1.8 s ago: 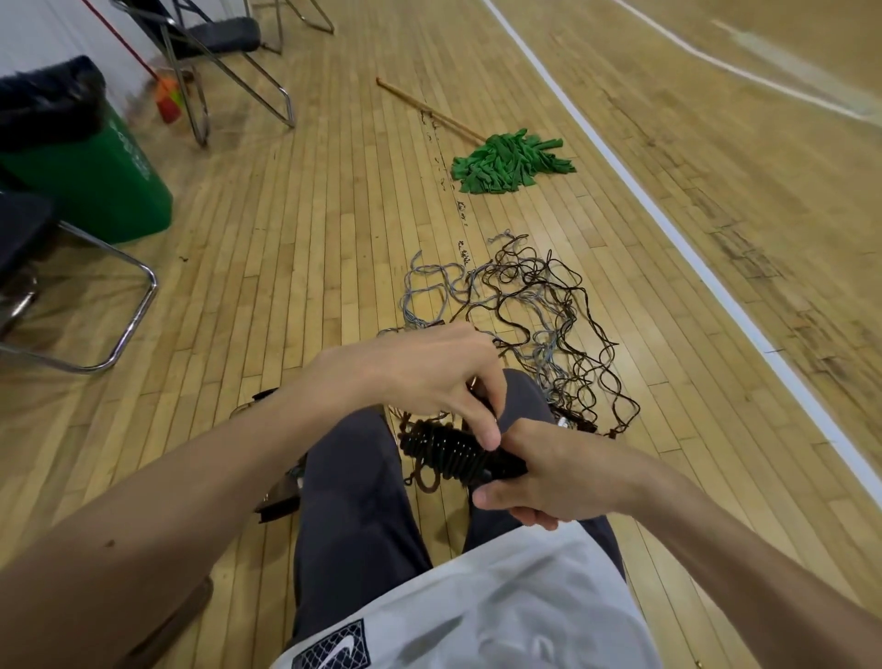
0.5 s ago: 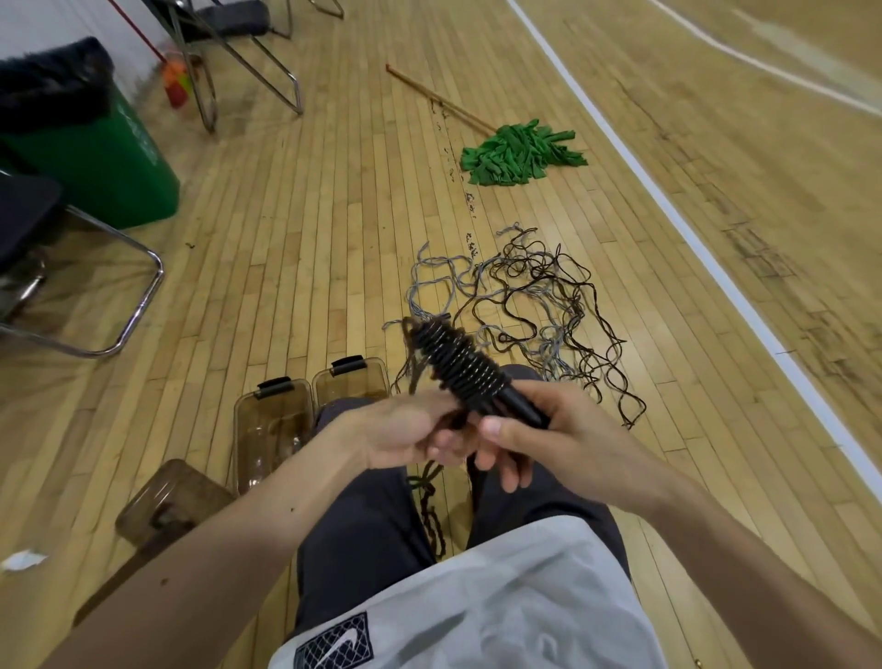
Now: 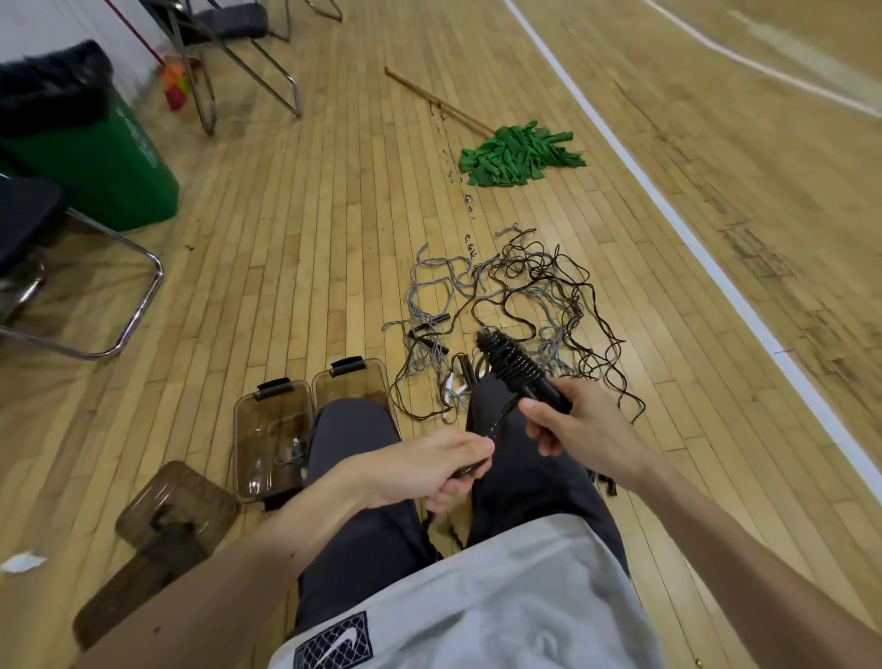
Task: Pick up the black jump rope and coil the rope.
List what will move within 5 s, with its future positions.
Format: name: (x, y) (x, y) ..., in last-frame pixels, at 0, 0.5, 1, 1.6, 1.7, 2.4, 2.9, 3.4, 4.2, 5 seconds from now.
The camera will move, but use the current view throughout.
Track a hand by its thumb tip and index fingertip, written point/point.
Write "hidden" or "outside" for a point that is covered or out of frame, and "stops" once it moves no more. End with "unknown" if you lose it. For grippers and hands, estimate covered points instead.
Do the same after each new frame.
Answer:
black jump rope: (521, 372) (505, 405) (457, 464) (454, 422) (458, 417) (493, 382) (507, 389) (552, 337) (477, 444) (530, 362)
left hand: (494, 439)/(477, 471) (498, 435)/(466, 443) (515, 423)/(501, 425) (499, 416)/(476, 428) (460, 407)/(453, 428) (484, 420)/(501, 434) (508, 440)/(498, 469) (506, 390)/(490, 415) (540, 386)/(511, 391) (504, 414)/(491, 437)
right hand: (524, 403)/(531, 417) (511, 435)/(524, 450) (478, 493)/(510, 503) (471, 464)/(482, 474) (471, 464)/(490, 477) (495, 433)/(497, 434) (508, 426)/(519, 439) (546, 370)/(558, 385) (515, 489)/(529, 489) (522, 407)/(527, 417)

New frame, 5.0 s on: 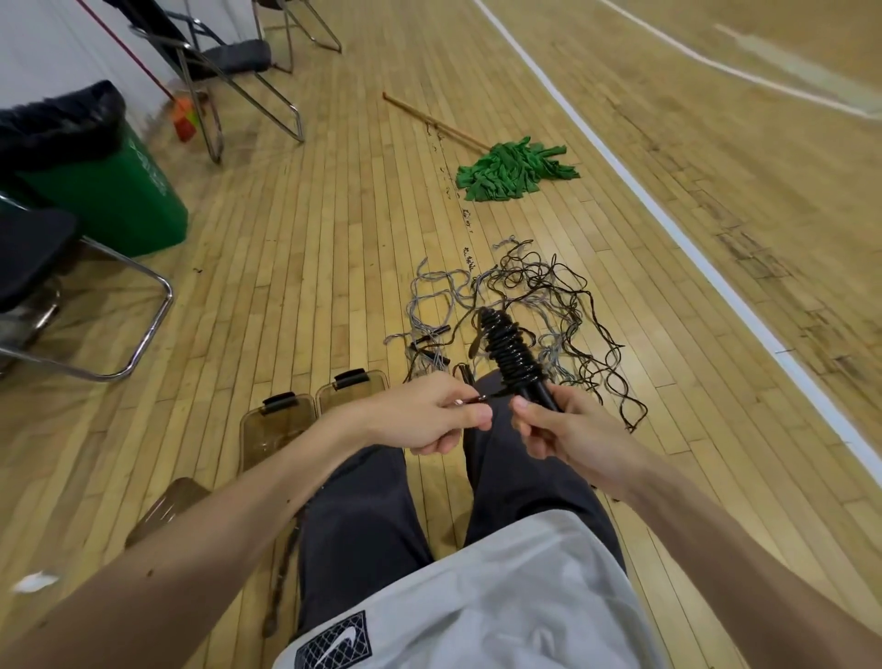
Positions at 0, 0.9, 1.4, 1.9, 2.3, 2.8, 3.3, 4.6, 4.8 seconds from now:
black jump rope: (514, 359) (485, 442) (444, 474) (486, 371) (497, 363) (501, 367) (493, 387) (468, 364) (483, 355)
left hand: (491, 410)/(480, 432) (514, 442)/(490, 426) (512, 439)/(484, 424) (464, 386)/(463, 404) (478, 398)/(498, 401) (477, 418)/(484, 393) (457, 391)/(468, 391) (455, 398)/(456, 419) (465, 406)/(479, 409)
right hand: (508, 402)/(514, 412) (485, 466)/(500, 478) (472, 510)/(481, 506) (474, 442)/(483, 437) (487, 413)/(480, 417) (498, 409)/(500, 397) (485, 423)/(495, 430) (474, 399)/(476, 419) (482, 370)/(494, 409)

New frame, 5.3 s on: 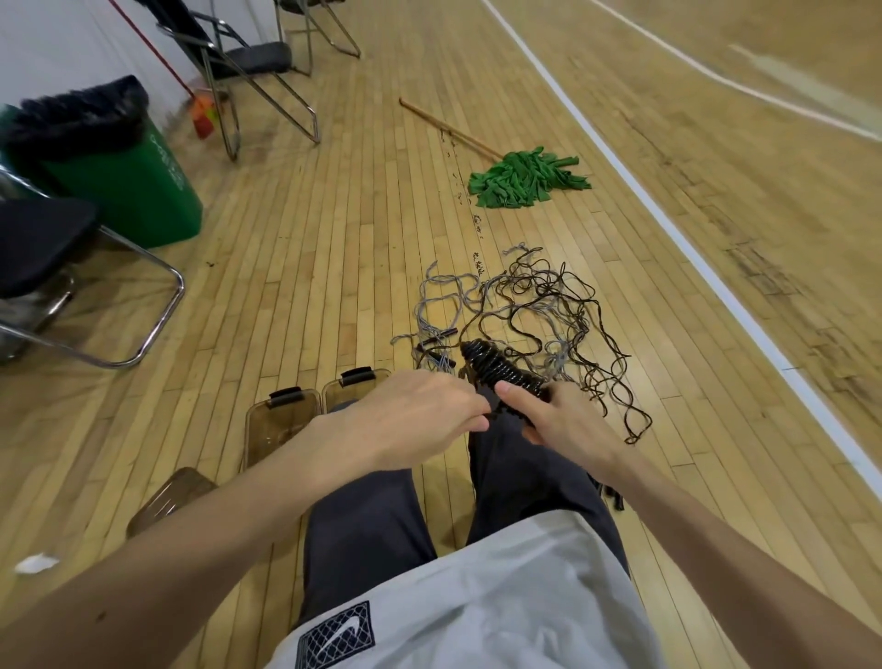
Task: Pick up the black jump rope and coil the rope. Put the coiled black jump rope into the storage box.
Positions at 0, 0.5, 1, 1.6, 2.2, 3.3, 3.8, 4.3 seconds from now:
black jump rope: (502, 372) (462, 414) (384, 390) (307, 377) (293, 469) (297, 473) (300, 457) (300, 457)
left hand: (494, 409)/(478, 414) (488, 367)/(488, 380) (412, 356)/(417, 368) (293, 356)/(316, 370) (287, 455)/(287, 455) (289, 437)/(288, 446) (445, 407)/(443, 409) (450, 392)/(442, 404)
right hand: (499, 382)/(534, 418) (474, 395)/(493, 458) (396, 375)/(422, 439) (299, 351)/(312, 389) (292, 452)/(298, 449) (297, 436)/(299, 446) (466, 398)/(458, 399) (451, 415)/(450, 411)

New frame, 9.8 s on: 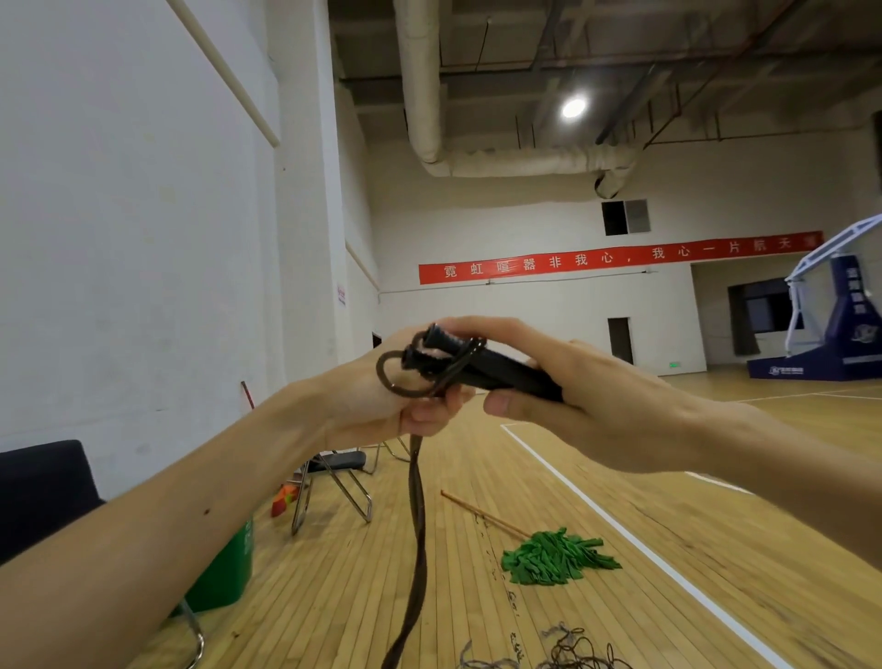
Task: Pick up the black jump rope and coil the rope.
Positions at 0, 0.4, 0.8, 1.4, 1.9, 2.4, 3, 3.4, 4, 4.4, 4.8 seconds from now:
black jump rope: (480, 368) (549, 302) (537, 353) (489, 393) (474, 348) (490, 304) (488, 331) (504, 361) (484, 432) (452, 450) (442, 393)
left hand: (460, 371)/(482, 370) (493, 381)/(507, 418) (505, 357)/(496, 366) (482, 326)/(481, 350) (444, 359)/(462, 365) (474, 331)/(484, 365) (477, 387)/(496, 394) (485, 403)/(470, 434) (468, 362)/(465, 367) (464, 359)/(452, 397) (451, 345)/(443, 385)
right hand: (490, 398)/(442, 316) (547, 331)/(531, 300) (539, 373)/(523, 356) (488, 421)/(485, 414) (474, 391)/(489, 398) (494, 345)/(505, 360) (487, 351)/(521, 369) (511, 378)/(537, 394) (497, 450)/(529, 460) (466, 477)/(501, 475) (451, 447)/(476, 442)

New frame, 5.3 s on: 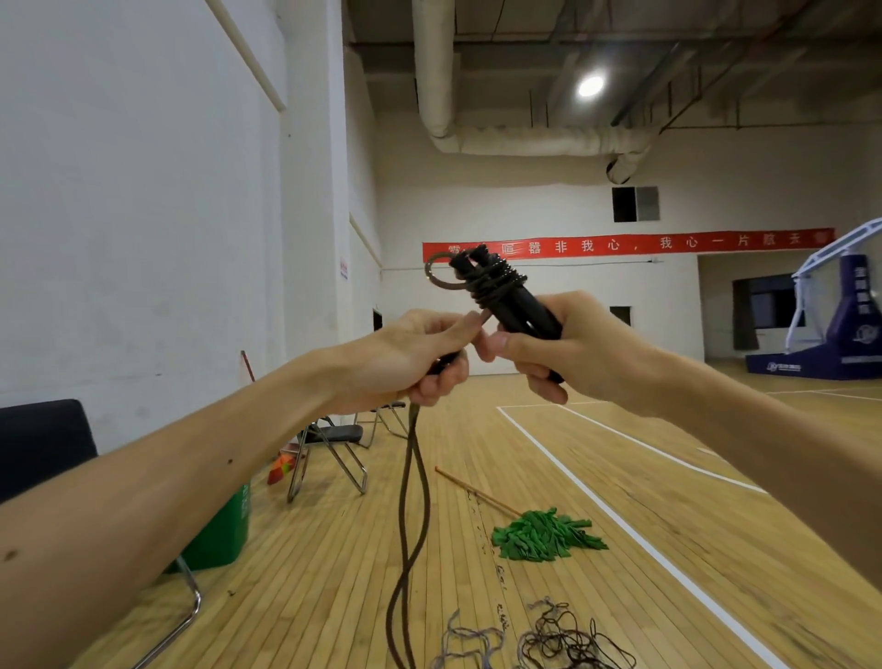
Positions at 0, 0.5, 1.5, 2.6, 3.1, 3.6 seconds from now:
black jump rope: (506, 297) (557, 301) (491, 451) (468, 348) (533, 298) (527, 339)
left hand: (484, 316)/(491, 358) (493, 376)/(502, 383) (516, 391)/(497, 386) (462, 359)/(461, 391) (473, 351)/(455, 404) (505, 393)/(477, 419)
right hand: (489, 340)/(504, 352) (534, 333)/(552, 344) (498, 491)/(526, 492) (457, 403)/(469, 416) (515, 341)/(516, 352) (509, 382)/(521, 386)

